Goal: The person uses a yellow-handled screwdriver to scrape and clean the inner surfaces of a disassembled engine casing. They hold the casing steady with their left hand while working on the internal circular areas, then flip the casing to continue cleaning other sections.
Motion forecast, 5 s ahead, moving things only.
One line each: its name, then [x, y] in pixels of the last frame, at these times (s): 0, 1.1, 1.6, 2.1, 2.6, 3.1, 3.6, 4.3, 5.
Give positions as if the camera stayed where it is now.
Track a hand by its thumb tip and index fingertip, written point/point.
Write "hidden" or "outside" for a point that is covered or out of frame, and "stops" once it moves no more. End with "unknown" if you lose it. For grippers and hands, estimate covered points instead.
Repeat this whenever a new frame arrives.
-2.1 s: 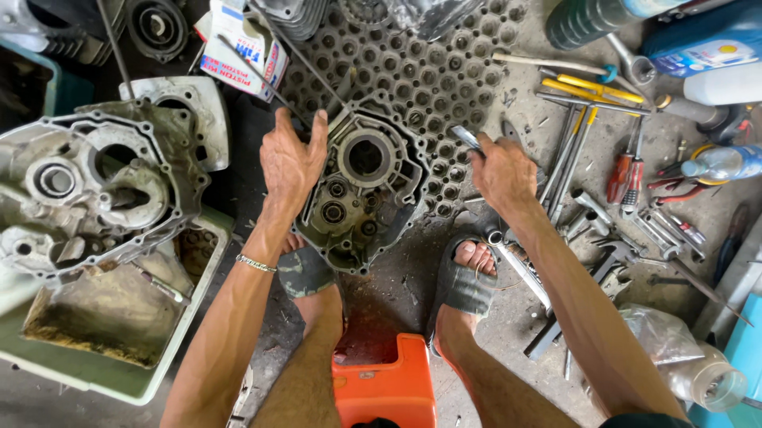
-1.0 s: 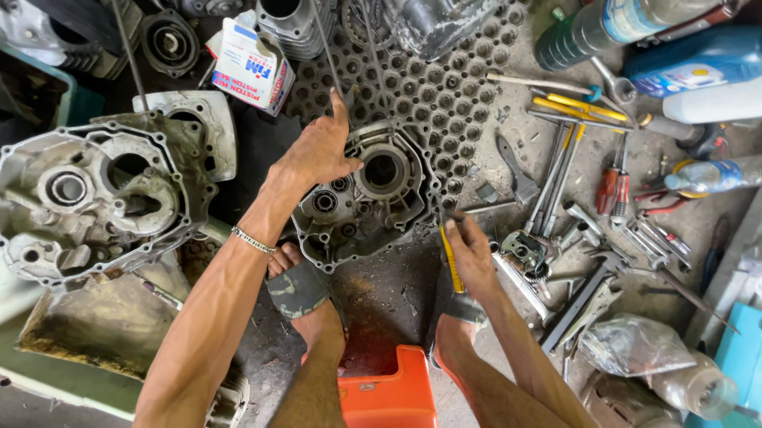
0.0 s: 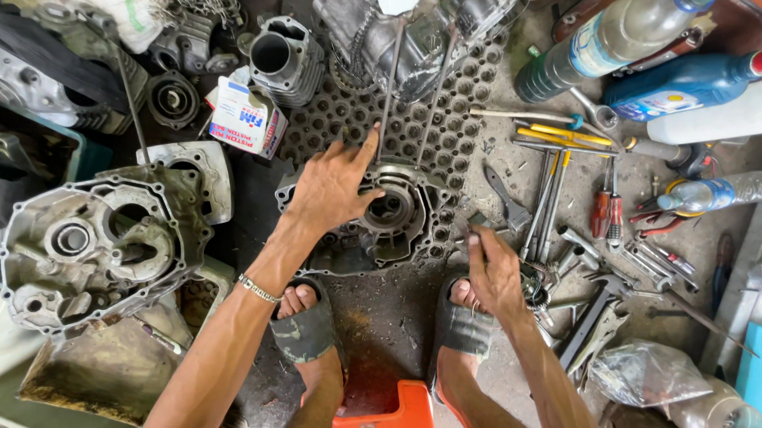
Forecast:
yellow-handled scraper knife: [479, 259] [483, 234] [472, 250] [471, 255] [465, 264] [477, 247] [485, 225] [493, 219] [499, 214]
left hand: [380, 194]/[377, 128] [391, 199]/[365, 172] [392, 199]/[365, 173] [395, 200]/[367, 174] [392, 200]/[364, 175] stops
right hand: [474, 242]/[464, 235] [450, 232]/[445, 232] [443, 246]/[441, 242] [440, 247]/[440, 243] [437, 256]/[437, 254] [452, 245]/[446, 245] [457, 231]/[450, 232] [473, 243]/[462, 238] [470, 212]/[464, 216]

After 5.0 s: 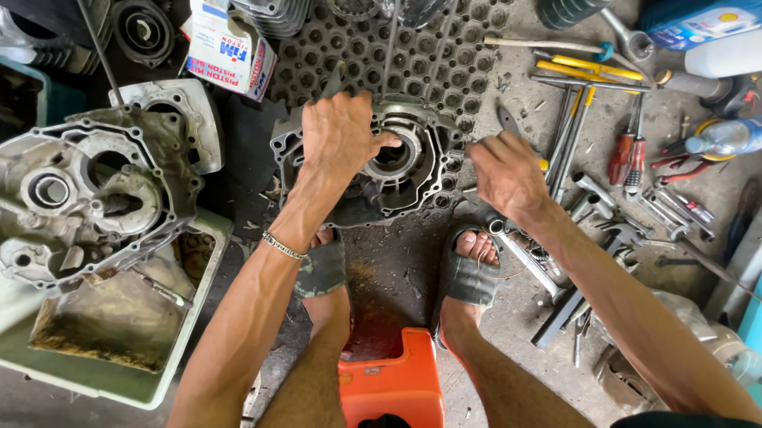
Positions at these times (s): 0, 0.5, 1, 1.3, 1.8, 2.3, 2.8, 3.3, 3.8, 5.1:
yellow-handled scraper knife: [510, 158] [513, 151] [520, 144] [506, 157] [505, 165] [504, 160] [502, 168] [505, 163] [504, 165] [477, 216]
right hand: [478, 157]/[471, 162] [484, 145]/[478, 153] [487, 141]/[481, 149] [474, 151]/[470, 157] [471, 167]/[470, 174] [478, 152]/[472, 161] [470, 164]/[469, 170] [476, 158]/[473, 166] [474, 162]/[470, 171] [453, 182]/[473, 195]

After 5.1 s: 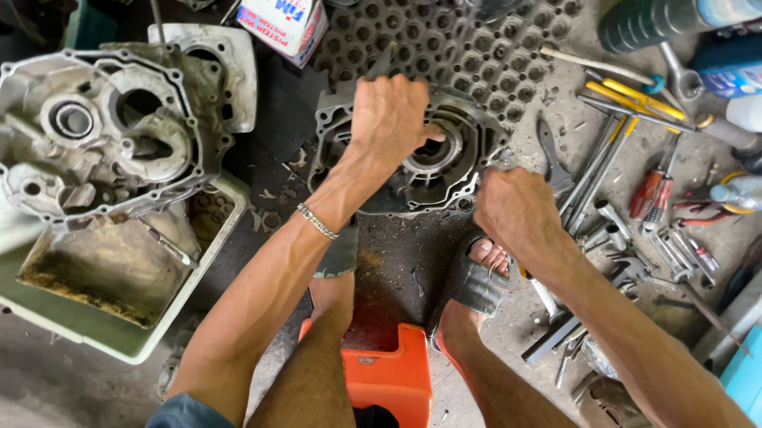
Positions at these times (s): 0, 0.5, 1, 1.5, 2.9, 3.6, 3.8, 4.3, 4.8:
dark metal engine casing half with long studs: [408, 147] [398, 147] [395, 148] [397, 147] [392, 148] [398, 147] stops
yellow-handled scraper knife: [510, 224] [495, 233] [487, 232] [493, 233] [484, 237] [493, 236] [499, 235] [474, 240] [487, 240]
left hand: [447, 136]/[400, 109] [440, 141]/[410, 105] [440, 140]/[411, 98] [418, 111]/[415, 96] [413, 107]/[419, 114] [445, 141]/[417, 98] stops
right hand: [492, 185]/[510, 202] [484, 197]/[485, 215] [473, 189]/[477, 209] [466, 205]/[478, 223] [451, 209]/[462, 207] [472, 201]/[476, 204] [474, 201]/[485, 213] [456, 205]/[460, 208] [469, 199]/[475, 213]

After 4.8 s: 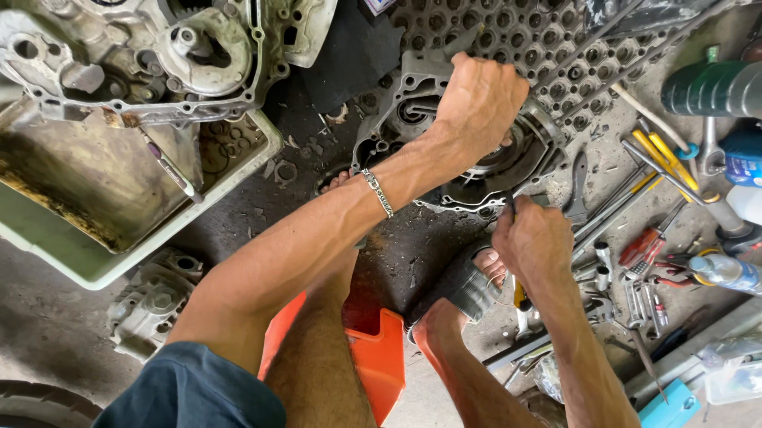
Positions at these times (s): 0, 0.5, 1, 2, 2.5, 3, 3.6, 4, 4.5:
yellow-handled scraper knife: [518, 256] [523, 255] [519, 264] [501, 259] [490, 268] [445, 286] [467, 274] [480, 277] [612, 195]
right hand: [514, 211]/[514, 226] [502, 209]/[508, 212] [491, 220]/[499, 215] [497, 226]/[492, 251] [482, 226]/[480, 226] [432, 246]/[422, 252] [463, 223]/[458, 232] [454, 226]/[459, 244] [598, 174]/[603, 176]

